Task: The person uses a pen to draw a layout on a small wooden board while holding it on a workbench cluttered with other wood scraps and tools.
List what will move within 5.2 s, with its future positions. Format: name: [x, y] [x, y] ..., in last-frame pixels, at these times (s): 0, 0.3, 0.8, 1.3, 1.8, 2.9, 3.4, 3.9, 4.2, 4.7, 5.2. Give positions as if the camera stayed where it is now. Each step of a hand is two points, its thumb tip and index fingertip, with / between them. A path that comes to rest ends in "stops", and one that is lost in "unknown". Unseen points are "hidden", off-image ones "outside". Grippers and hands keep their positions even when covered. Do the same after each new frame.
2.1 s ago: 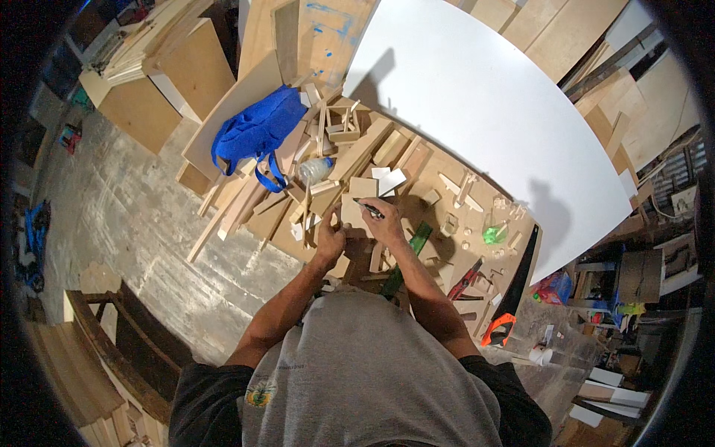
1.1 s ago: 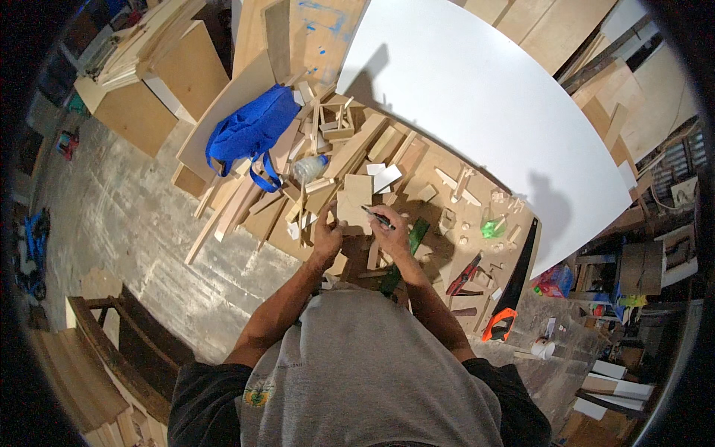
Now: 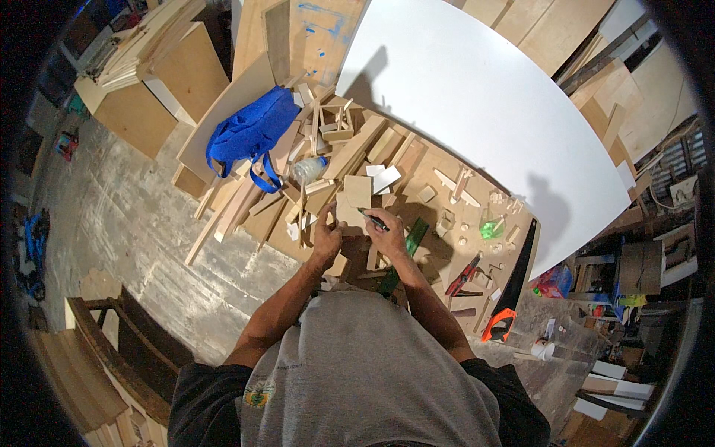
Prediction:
black and green pen: [374, 220] [379, 216] [383, 209] [385, 209] [385, 215] [387, 221] [387, 221] [388, 224] [374, 223] [360, 222] [359, 221]
right hand: [367, 219]/[367, 212] [370, 215]/[371, 207] [375, 208]/[375, 202] [377, 207]/[376, 200] [377, 213]/[377, 207] [379, 219]/[378, 213] [379, 218]/[379, 212] [379, 221]/[378, 215] [367, 223]/[367, 215] [352, 223]/[351, 214] [352, 221]/[351, 214]

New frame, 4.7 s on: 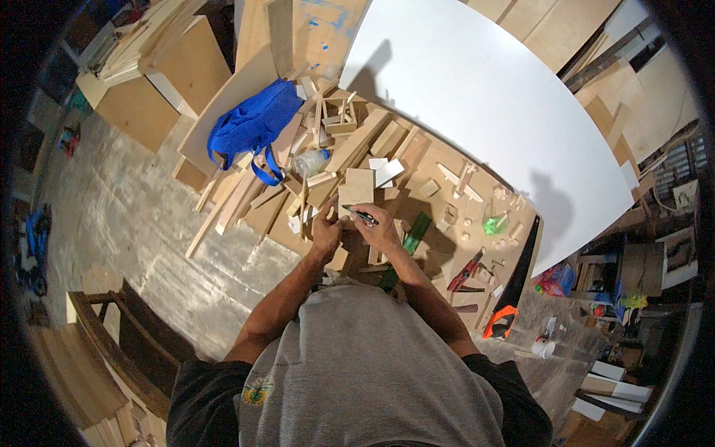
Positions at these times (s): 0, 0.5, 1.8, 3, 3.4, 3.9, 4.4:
black and green pen: [362, 216] [362, 214] [370, 227] [393, 220] [391, 229] [383, 235] [381, 235]
right hand: [355, 216]/[354, 208] [354, 214]/[353, 207] [363, 229]/[363, 223] [384, 219]/[385, 213] [383, 227]/[383, 220] [376, 236]/[375, 229] [376, 236]/[374, 229]

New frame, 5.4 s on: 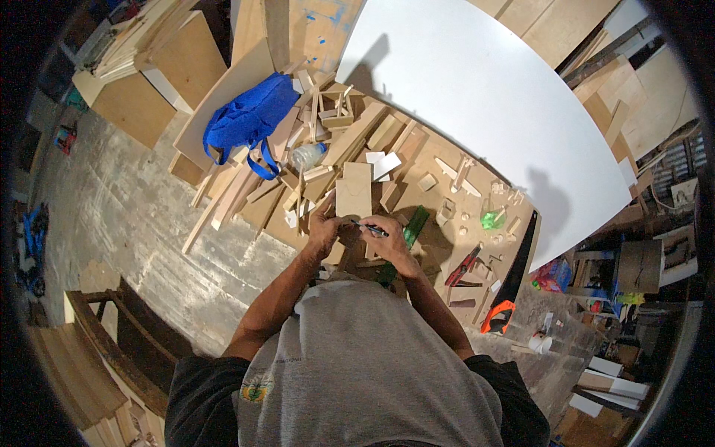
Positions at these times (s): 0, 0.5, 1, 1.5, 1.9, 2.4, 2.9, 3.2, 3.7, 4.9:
black and green pen: [372, 228] [384, 226] [379, 228] [384, 227] [388, 233] [376, 224] [379, 222] [386, 225] stops
right hand: [363, 230]/[363, 222] [377, 225]/[376, 219] [374, 230]/[373, 223] [377, 226]/[376, 221] [379, 233]/[376, 226] [368, 225]/[367, 218] [371, 221]/[371, 217] [379, 224]/[379, 220] stops

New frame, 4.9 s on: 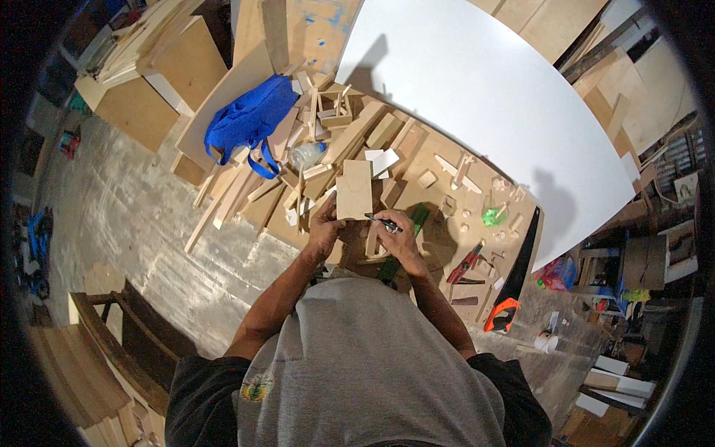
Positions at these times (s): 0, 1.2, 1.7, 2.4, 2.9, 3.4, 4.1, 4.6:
black and green pen: [384, 222] [387, 220] [368, 209] [369, 211] [379, 207] [378, 208] [378, 209] [392, 204]
right hand: [377, 223]/[377, 217] [378, 220]/[378, 215] [359, 208]/[359, 205] [360, 210]/[360, 204] [370, 207]/[371, 202] [371, 209]/[372, 202] [371, 207]/[371, 203] [380, 199]/[379, 195]

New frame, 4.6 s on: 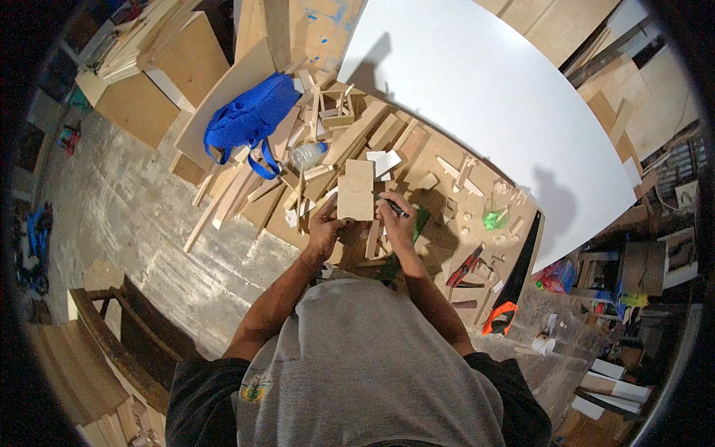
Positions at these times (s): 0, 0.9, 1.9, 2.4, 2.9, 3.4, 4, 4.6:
black and green pen: [393, 207] [361, 201] [364, 199] [369, 192] [369, 189] [372, 195] [382, 196] [379, 201]
right hand: [382, 201]/[381, 197] [354, 202]/[355, 199] [357, 200]/[357, 196] [360, 193]/[361, 188] [361, 189]/[361, 184] [365, 195]/[366, 191] [374, 194]/[376, 190] [371, 201]/[373, 196]

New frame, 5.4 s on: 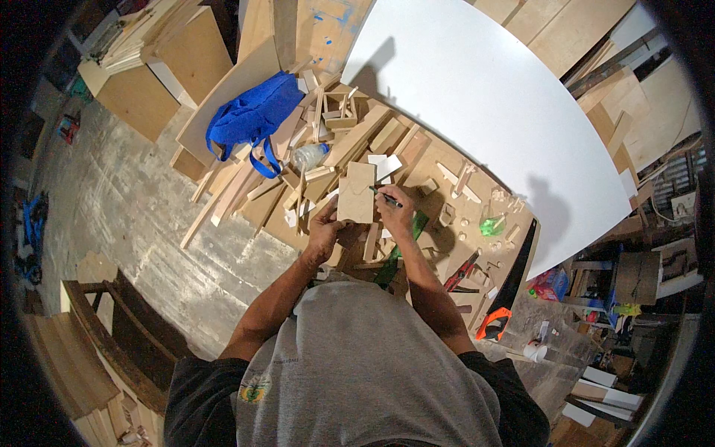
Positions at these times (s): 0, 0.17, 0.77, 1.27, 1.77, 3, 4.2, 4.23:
black and green pen: [387, 197] [389, 195] [390, 196] [390, 202] [391, 208] [381, 224] [362, 209] [362, 209]
right hand: [379, 195]/[380, 191] [381, 192]/[382, 188] [381, 193]/[383, 189] [381, 200]/[383, 195] [382, 206]/[385, 201] [373, 222]/[376, 218] [355, 210]/[355, 205] [356, 211]/[356, 206]

